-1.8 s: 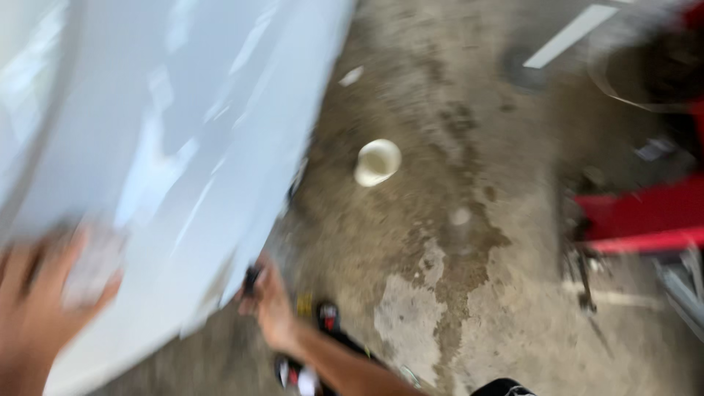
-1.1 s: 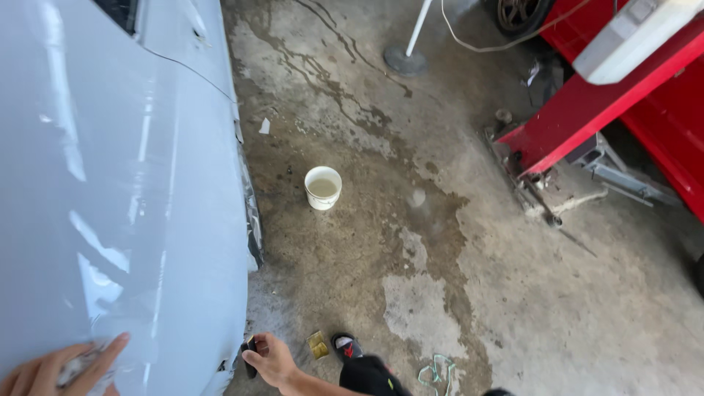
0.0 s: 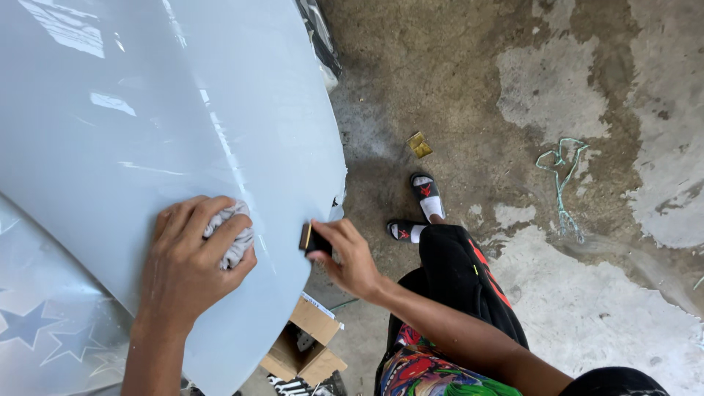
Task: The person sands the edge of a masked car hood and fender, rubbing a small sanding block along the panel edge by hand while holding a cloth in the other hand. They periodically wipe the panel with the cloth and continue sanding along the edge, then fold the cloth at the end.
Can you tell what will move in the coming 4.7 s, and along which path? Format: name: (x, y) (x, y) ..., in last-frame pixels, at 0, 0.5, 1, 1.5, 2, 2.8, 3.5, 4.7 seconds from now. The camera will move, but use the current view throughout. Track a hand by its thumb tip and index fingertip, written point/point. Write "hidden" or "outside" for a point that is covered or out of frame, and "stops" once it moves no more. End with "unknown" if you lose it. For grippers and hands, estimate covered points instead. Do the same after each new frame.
small black sanding block: (315, 239) (299, 269) (331, 204) (343, 161) (349, 167) (363, 164) (366, 159) (377, 145)
crumpled light grey cloth: (230, 233) (233, 252) (220, 264) (220, 252) (236, 262) (241, 274) (242, 261) (224, 264)
left hand: (243, 245)/(242, 226) (247, 269)/(243, 244) (240, 273)/(237, 250) (240, 270)/(239, 244) (250, 278)/(238, 262) (258, 287)/(260, 259) (256, 277)/(262, 250) (246, 266)/(242, 251)
right hand: (310, 260)/(313, 224) (298, 277)/(298, 239) (327, 230)/(323, 216) (339, 178)/(343, 164) (340, 187)/(344, 170) (358, 177)/(362, 165) (360, 181)/(360, 160) (369, 168)/(375, 145)

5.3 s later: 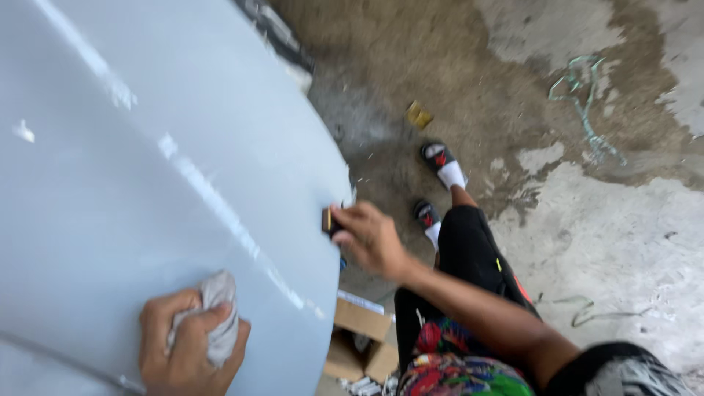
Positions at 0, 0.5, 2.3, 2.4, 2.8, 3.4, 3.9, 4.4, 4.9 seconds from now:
small black sanding block: (332, 222) (333, 177) (348, 181) (347, 217) (347, 214) (344, 142) (350, 171) (344, 238) (349, 198)
crumpled light grey cloth: (211, 318) (215, 317) (228, 311) (242, 286) (244, 260) (225, 277) (224, 288) (217, 309) (220, 311)
left hand: (244, 321)/(225, 311) (236, 317)/(225, 306) (253, 314)/(239, 297) (258, 294)/(244, 289) (258, 278)/(242, 260) (256, 293)/(234, 267) (257, 306)/(236, 281) (247, 323)/(229, 299) (245, 321)/(233, 296)
right hand: (337, 209)/(334, 183) (336, 195)/(329, 171) (353, 191)/(344, 175) (350, 210)/(345, 187) (346, 218)/(341, 189) (349, 153)/(347, 137) (347, 181)/(344, 152) (351, 231)/(346, 202) (353, 204)/(348, 180)

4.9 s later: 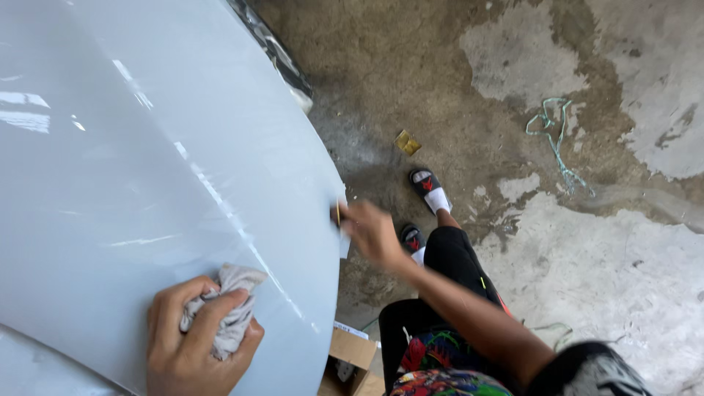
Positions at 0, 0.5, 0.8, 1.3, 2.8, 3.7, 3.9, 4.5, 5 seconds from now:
small black sanding block: (340, 216) (332, 168) (327, 249) (327, 198) (322, 282) (324, 254) (320, 142) (330, 226) (330, 246)
crumpled light grey cloth: (225, 308) (222, 300) (222, 302) (232, 312) (229, 302) (213, 298) (213, 295) (215, 306) (208, 313)
left hand: (247, 319)/(239, 294) (239, 308)/(231, 283) (243, 314)/(236, 289) (241, 320)/(226, 320) (246, 301)/(228, 290) (235, 307)/(229, 281) (236, 308)/(228, 284) (236, 316)/(228, 298) (225, 325)/(221, 307)
right hand: (343, 221)/(339, 199) (334, 184)/(334, 168) (338, 245)/(329, 225) (329, 210)/(324, 193) (326, 282)/(322, 251) (339, 253)/(327, 234) (322, 158)/(321, 143) (342, 224)/(329, 206) (343, 234)/(331, 210)

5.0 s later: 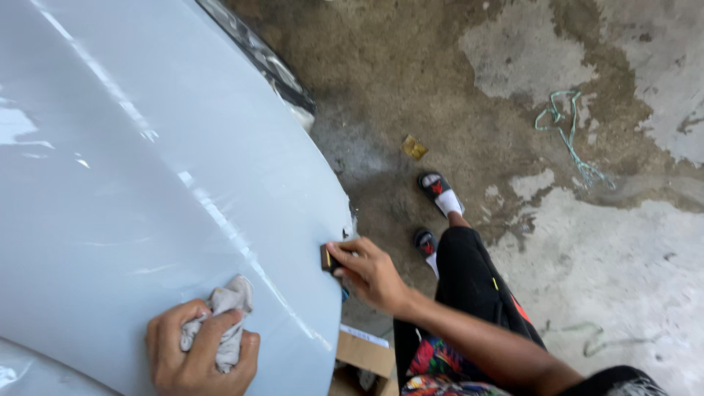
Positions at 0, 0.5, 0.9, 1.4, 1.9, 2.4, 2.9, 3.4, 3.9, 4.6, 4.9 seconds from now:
small black sanding block: (331, 259) (337, 221) (335, 216) (332, 182) (333, 180) (330, 202) (326, 274) (324, 333) (323, 259) (322, 301) (323, 201)
crumpled light grey cloth: (222, 322) (219, 322) (214, 322) (210, 323) (209, 321) (213, 324) (219, 337) (219, 318) (225, 304) stops
left hand: (238, 333)/(233, 317) (234, 334)/(230, 316) (228, 330)/(227, 316) (226, 329)/(223, 310) (224, 326)/(221, 307) (231, 330)/(223, 325) (240, 344)/(223, 346) (243, 320)/(229, 320) (249, 310)/(231, 304) stops
right hand: (344, 246)/(331, 226) (342, 226)/(335, 208) (342, 217)/(334, 199) (337, 200)/(333, 181) (335, 189)/(333, 171) (335, 214)/(327, 191) (340, 276)/(326, 251) (342, 310)/(324, 291) (342, 268)/(322, 263) (337, 303)/(321, 284) (329, 217)/(319, 193)

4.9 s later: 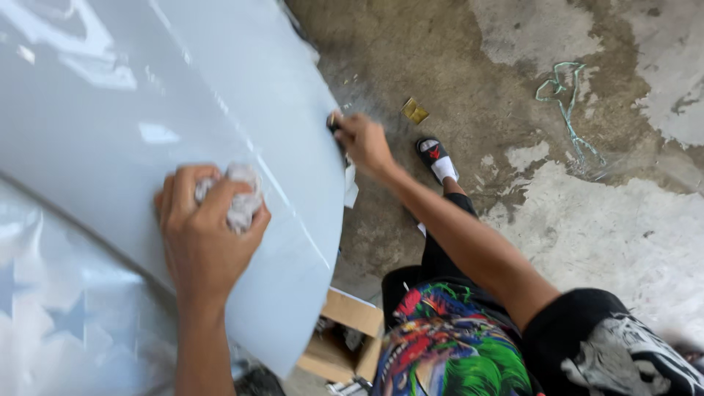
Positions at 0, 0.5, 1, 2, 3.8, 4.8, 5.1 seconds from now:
small black sanding block: (334, 126) (330, 137) (319, 168) (303, 202) (324, 121) (336, 109) (344, 129)
crumpled light grey cloth: (234, 197) (244, 207) (238, 188) (226, 167) (225, 214) (227, 210) (227, 205)
left hand: (258, 205)/(244, 194) (262, 214)/(245, 206) (246, 180)/(229, 185) (233, 164)/(213, 163) (245, 219)/(226, 208) (246, 211)/(228, 198) (246, 208)/(227, 198)
right hand: (339, 145)/(331, 117) (338, 156)/(331, 129) (333, 179)/(318, 150) (319, 199)/(299, 174) (332, 135)/(326, 126) (343, 126)/(342, 128) (350, 149)/(344, 129)

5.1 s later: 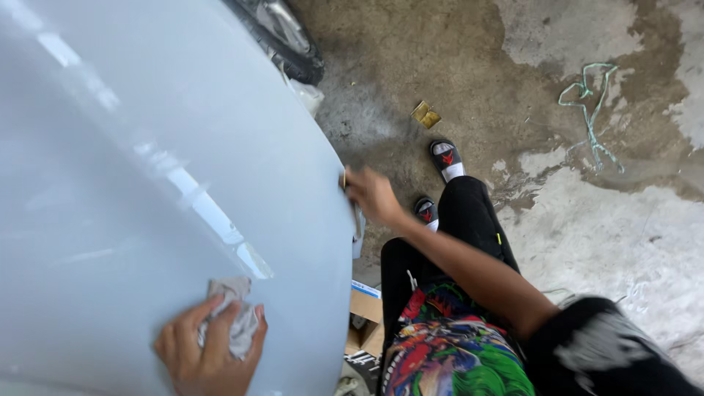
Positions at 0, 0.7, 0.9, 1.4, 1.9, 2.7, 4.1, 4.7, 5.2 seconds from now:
small black sanding block: (345, 180) (334, 274) (328, 159) (324, 149) (311, 168) (317, 164) (291, 202) (322, 236) (290, 181)
crumpled light grey cloth: (232, 316) (232, 315) (235, 314) (237, 311) (253, 302) (271, 285) (260, 286) (263, 287) (262, 292)
left hand: (250, 311)/(232, 310) (248, 314)/(236, 316) (250, 315)/(236, 321) (254, 312)/(240, 282) (253, 301)/(249, 301) (269, 274)/(256, 279) (270, 284)/(255, 270) (276, 288)/(259, 273) (275, 291)/(259, 273)
right hand: (351, 201)/(346, 180) (346, 273)/(334, 252) (330, 180)/(323, 161) (326, 176)/(320, 159) (315, 193)/(308, 173) (319, 173)/(317, 166) (296, 209)/(282, 189) (328, 234)/(309, 217) (302, 188)/(285, 171)

